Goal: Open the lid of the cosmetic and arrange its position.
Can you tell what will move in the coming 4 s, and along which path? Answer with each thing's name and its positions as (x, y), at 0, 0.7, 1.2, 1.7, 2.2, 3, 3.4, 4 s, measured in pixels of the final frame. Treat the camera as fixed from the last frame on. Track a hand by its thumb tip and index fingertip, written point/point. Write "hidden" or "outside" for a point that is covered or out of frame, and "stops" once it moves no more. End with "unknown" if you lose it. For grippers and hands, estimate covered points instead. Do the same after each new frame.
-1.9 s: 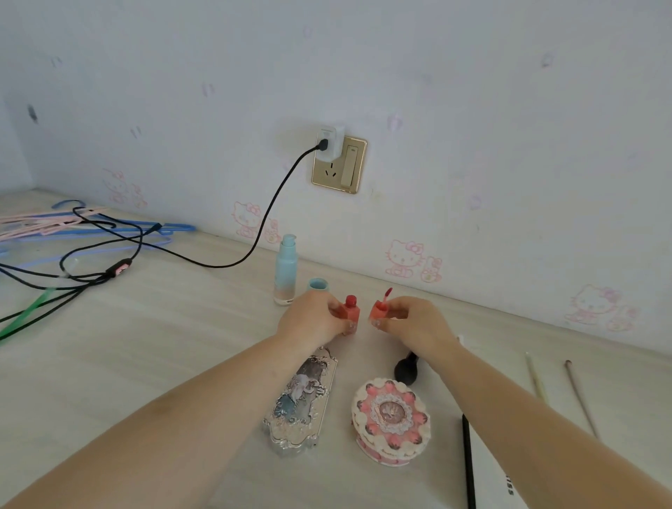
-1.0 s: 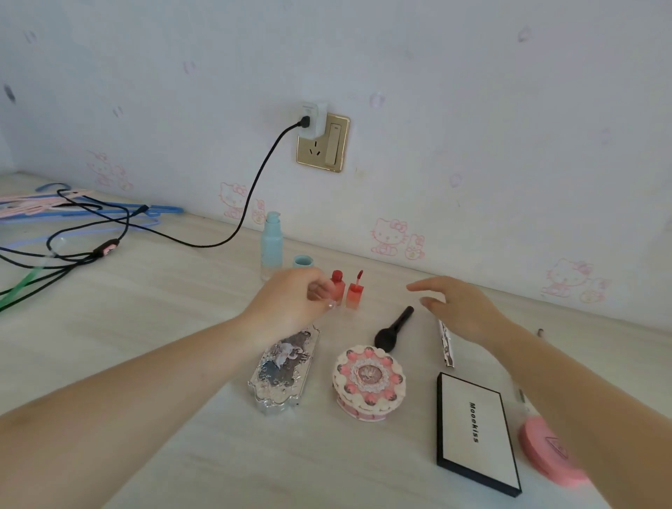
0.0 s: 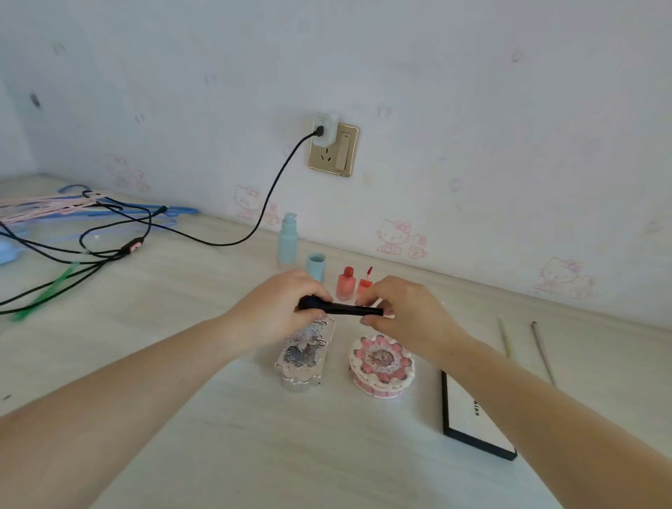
black powder brush: (338, 307) (234, 294) (240, 298) stops
silver makeup pen: (439, 328) (439, 328) (439, 328) (439, 328) (444, 334) (440, 300) (356, 312) (245, 311)
silver pen cap: (445, 345) (445, 345) (445, 345) (445, 345) (445, 347) (475, 313) (405, 320) (300, 317)
left hand: (322, 312)/(333, 300) (223, 296)/(231, 283) (227, 283)/(235, 270) (370, 298)/(379, 294) (437, 323)/(454, 314) (455, 307)/(445, 301) (368, 320)/(362, 312) (246, 317)/(256, 310)
right hand: (363, 317)/(354, 307) (258, 302)/(261, 298) (267, 295)/(271, 276) (459, 302)/(461, 290) (445, 336)/(447, 335) (477, 290)/(467, 336) (384, 332)/(394, 310) (279, 333)/(291, 301)

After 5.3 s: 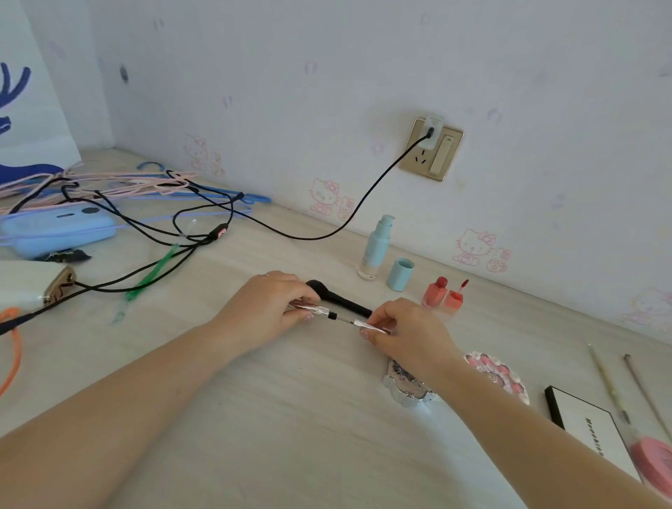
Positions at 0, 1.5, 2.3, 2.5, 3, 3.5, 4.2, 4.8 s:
yellow slim makeup pencil: (608, 382) (608, 382) (617, 372) (607, 376) (539, 370) (367, 343) (324, 337) (322, 337)
left hand: (313, 313)/(320, 301) (606, 368)/(614, 351) (630, 372)/(609, 358) (620, 375)/(593, 368) (555, 374)/(528, 371) (338, 342)/(358, 341) (294, 327)/(307, 323) (287, 320)/(302, 302)
right hand: (362, 328)/(365, 325) (649, 392)/(628, 387) (637, 380)/(630, 376) (634, 382)/(611, 370) (595, 389)/(548, 370) (405, 357)/(381, 340) (351, 345)/(333, 331) (356, 347)/(345, 320)

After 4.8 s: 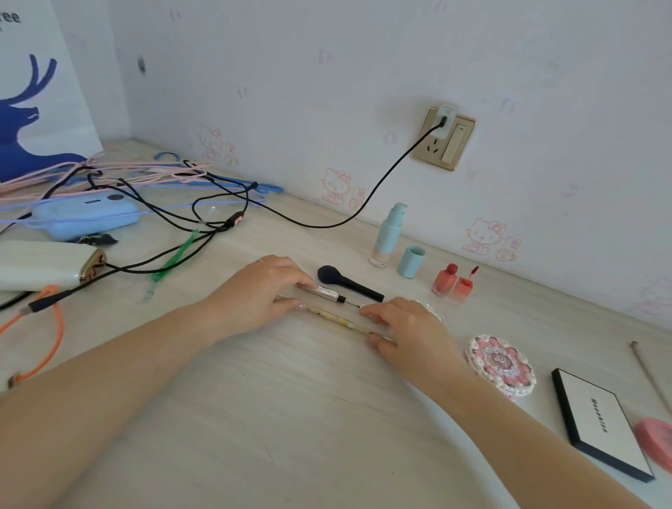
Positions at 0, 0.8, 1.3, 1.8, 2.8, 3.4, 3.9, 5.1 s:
thin pink eyeshadow brush: (652, 378) (652, 378) (663, 384) (654, 376) (385, 330) (314, 340) (333, 341) (333, 341)
ornate silver eyeshadow palette: (428, 313) (428, 313) (428, 313) (428, 313) (428, 313) (428, 313) (428, 313) (475, 322)
left hand: (303, 302)/(317, 285) (599, 345)/(603, 335) (655, 388)/(656, 366) (643, 378)/(631, 361) (340, 310)/(369, 308) (277, 322)/(282, 320) (322, 309)/(329, 267) (459, 309)/(481, 319)
right hand: (369, 329)/(359, 303) outside (660, 408)/(657, 400) outside (432, 349)/(415, 337) (355, 349)/(359, 342) (399, 322)/(422, 279) (463, 345)/(476, 305)

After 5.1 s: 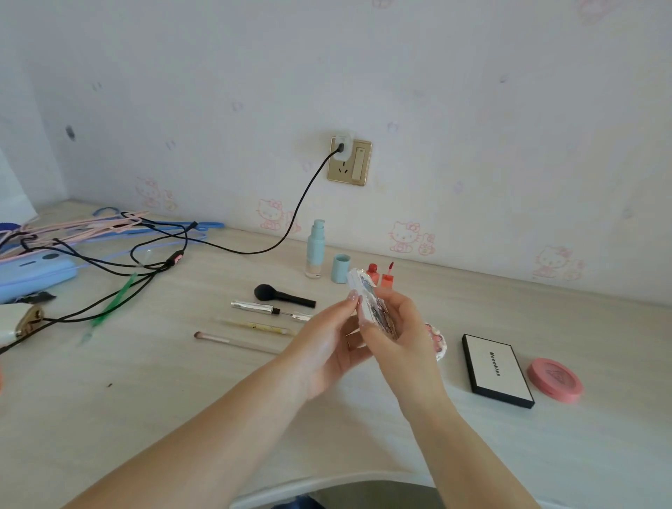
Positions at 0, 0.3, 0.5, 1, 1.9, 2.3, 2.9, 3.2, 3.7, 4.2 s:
ornate silver eyeshadow palette: (374, 304) (411, 300) (434, 302) (479, 306) (445, 298) (438, 301) (434, 298) stops
pink cake-shaped powder compact: (435, 342) (435, 342) (435, 342) (435, 342) (435, 342) (435, 342) (422, 340) (419, 338) (430, 297) (479, 318)
left hand: (360, 296)/(383, 302) (401, 295)/(427, 300) (428, 296)/(451, 298) (453, 291)/(477, 295) (419, 284)/(428, 282) (422, 286)/(421, 288) (415, 363)/(403, 310) (423, 366)/(406, 312) (396, 273)/(441, 284) (445, 290)/(507, 304)
right hand: (358, 323)/(366, 289) (398, 311)/(404, 284) (424, 312)/(427, 285) (518, 297)/(502, 294) (469, 293)/(465, 290) (462, 292)/(456, 292) (422, 347)/(428, 299) (410, 355)/(412, 311) (431, 320)/(438, 286) (446, 334)/(464, 269)

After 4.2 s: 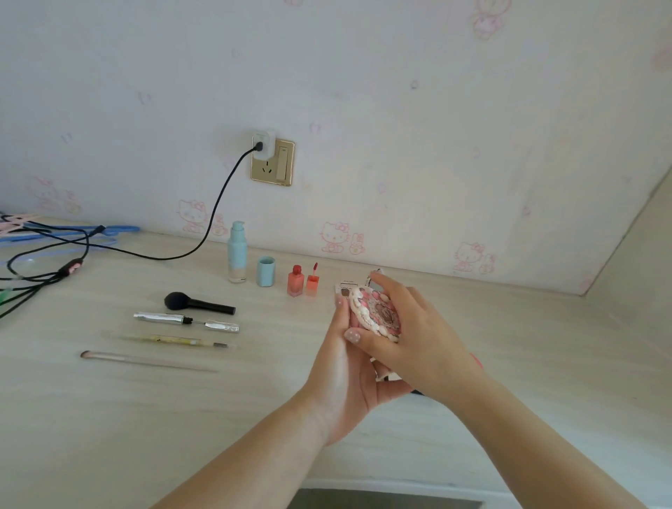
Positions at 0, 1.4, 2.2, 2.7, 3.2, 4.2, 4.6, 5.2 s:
pink cake-shaped powder compact: (375, 315) (461, 303) (443, 307) stops
black and white Mooekiss palette: (413, 361) (413, 361) (413, 361) (413, 361) (407, 358) (346, 333) (333, 342) (361, 351)
left hand: (346, 290)/(405, 299) (444, 313)/(450, 306) (430, 293)/(428, 297) (382, 304)/(390, 298) (395, 356)/(415, 349) (357, 337)/(383, 339) (332, 339)/(362, 340) (315, 352)/(337, 331)
right hand: (344, 334)/(367, 267) (499, 275)/(486, 292) (470, 280)/(461, 298) (490, 276)/(485, 280) (388, 370)/(401, 324) (353, 352)/(335, 338) (349, 340)/(330, 320) (404, 354)/(392, 324)

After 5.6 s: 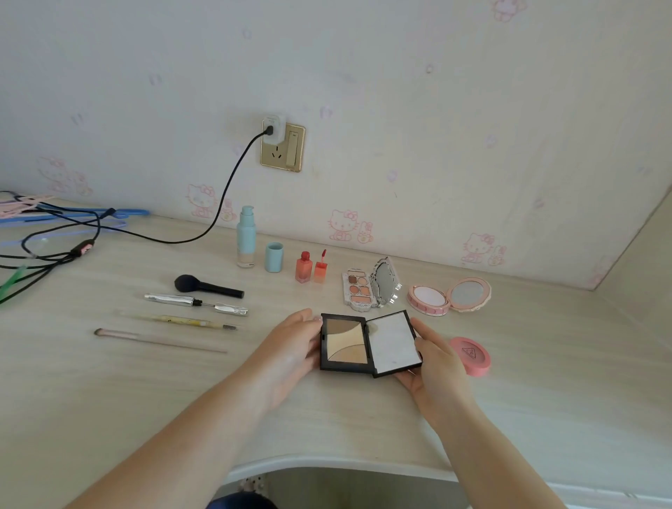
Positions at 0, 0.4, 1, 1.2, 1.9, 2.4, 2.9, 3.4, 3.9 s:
round pink blush compact: (470, 356) (470, 356) (470, 356) (471, 355) (471, 354) (512, 323) (499, 336) (493, 336) (513, 353)
left hand: (326, 324)/(319, 313) (327, 312)/(313, 297) (333, 309)/(320, 294) (365, 313)/(354, 282) (471, 364)/(454, 347) (518, 318)/(511, 301) (510, 331)/(515, 327) (509, 335)/(514, 335) (478, 347)/(483, 333)
right hand: (408, 348)/(400, 318) (410, 335)/(385, 322) (403, 338)/(400, 348) (439, 317)/(422, 315) (468, 366)/(470, 335) (525, 328)/(506, 314) (510, 340)/(492, 333) (506, 337)/(497, 340) (552, 340)/(528, 338)

